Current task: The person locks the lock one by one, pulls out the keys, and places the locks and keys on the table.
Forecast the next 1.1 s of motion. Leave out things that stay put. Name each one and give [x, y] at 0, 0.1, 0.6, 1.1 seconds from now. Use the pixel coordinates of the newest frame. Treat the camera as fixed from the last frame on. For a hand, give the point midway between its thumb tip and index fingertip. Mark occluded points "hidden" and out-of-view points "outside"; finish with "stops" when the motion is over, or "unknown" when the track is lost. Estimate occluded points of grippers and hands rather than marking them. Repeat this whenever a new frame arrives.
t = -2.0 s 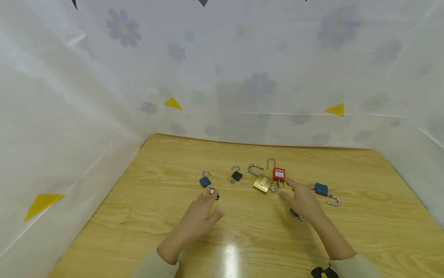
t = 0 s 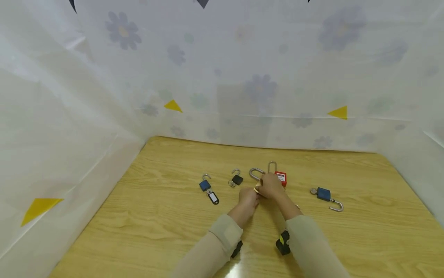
right hand: [262, 188] [262, 187] [261, 178] [264, 178]

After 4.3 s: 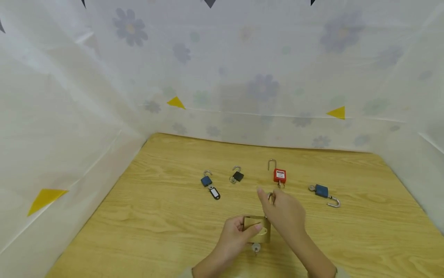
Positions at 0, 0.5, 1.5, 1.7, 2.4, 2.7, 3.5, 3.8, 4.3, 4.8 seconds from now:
large brass padlock: [257, 229] [259, 230] [261, 231] [261, 232] [262, 234] [264, 236] [265, 231] [256, 218] [253, 209] [254, 209]
silver key on ring: [256, 248] [258, 249] [259, 250] [258, 251] [259, 254] [262, 256] [264, 251] [257, 236] [254, 229] [254, 228]
left hand: [264, 223] [266, 224] [268, 226] [267, 226] [269, 230] [273, 233] [273, 224] [262, 213] [258, 201] [259, 201]
right hand: [267, 200] [263, 200] [265, 196] [266, 198] [269, 207] [273, 211] [272, 194] [279, 200] [261, 224] [251, 225]

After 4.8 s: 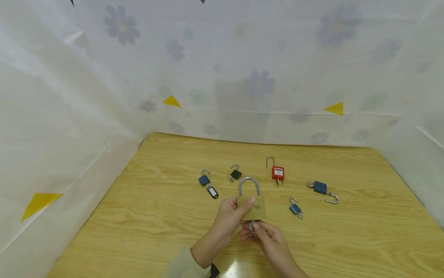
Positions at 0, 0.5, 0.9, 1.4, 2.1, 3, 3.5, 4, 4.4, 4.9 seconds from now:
large brass padlock: [251, 208] [252, 207] [252, 208] [250, 207] [220, 198] [207, 205] [208, 205] [208, 206] [211, 209] [217, 212]
silver key on ring: [252, 228] [252, 227] [252, 229] [251, 229] [229, 239] [216, 237] stops
left hand: [256, 200] [257, 202] [257, 203] [255, 202] [225, 192] [211, 199] [212, 201] [212, 201] [216, 204] [215, 209]
right hand: [249, 224] [251, 226] [250, 229] [250, 233] [229, 244] [219, 237] [219, 239] [218, 239] [223, 208] [225, 212]

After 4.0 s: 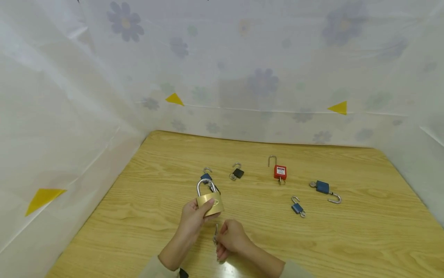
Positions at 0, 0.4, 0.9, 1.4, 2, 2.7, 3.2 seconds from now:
large brass padlock: [211, 204] [214, 208] [219, 210] stops
left hand: [214, 199] [218, 202] [217, 208] [217, 208] [217, 208] [211, 200] [204, 178]
right hand: [220, 237] [226, 206] [227, 211] [226, 208] [226, 209] [227, 201] [219, 173]

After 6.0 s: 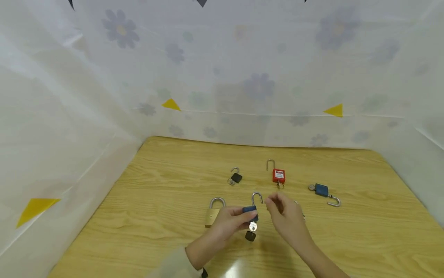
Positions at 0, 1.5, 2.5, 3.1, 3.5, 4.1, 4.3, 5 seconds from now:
small blue padlock: [250, 213] [253, 219] [253, 223] [253, 226] [254, 228] [251, 216] [247, 205] [253, 208]
key with black tag: [251, 232] [252, 239] [253, 240] [252, 247] [253, 248] [254, 235] [248, 223] [247, 231]
left hand: [258, 213] [261, 219] [262, 222] [262, 225] [262, 228] [260, 215] [256, 205] [262, 208]
right hand: [265, 203] [251, 202] [251, 209] [252, 213] [253, 217] [267, 205] [261, 218] [255, 224]

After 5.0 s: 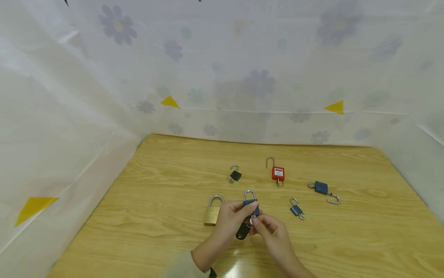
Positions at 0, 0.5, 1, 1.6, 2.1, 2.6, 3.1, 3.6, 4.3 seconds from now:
small blue padlock: [252, 207] [254, 208] [252, 208] [249, 204] [226, 194] [226, 199] [227, 200] [234, 207] [251, 218]
key with black tag: [245, 229] [247, 230] [247, 231] [248, 230] [246, 243] [245, 245] stops
left hand: [260, 206] [261, 207] [260, 206] [255, 199] [233, 191] [234, 195] [234, 197] [241, 204] [255, 217]
right hand: [253, 222] [255, 223] [255, 225] [254, 224] [250, 235] [255, 244] [258, 250] [258, 224] [256, 217]

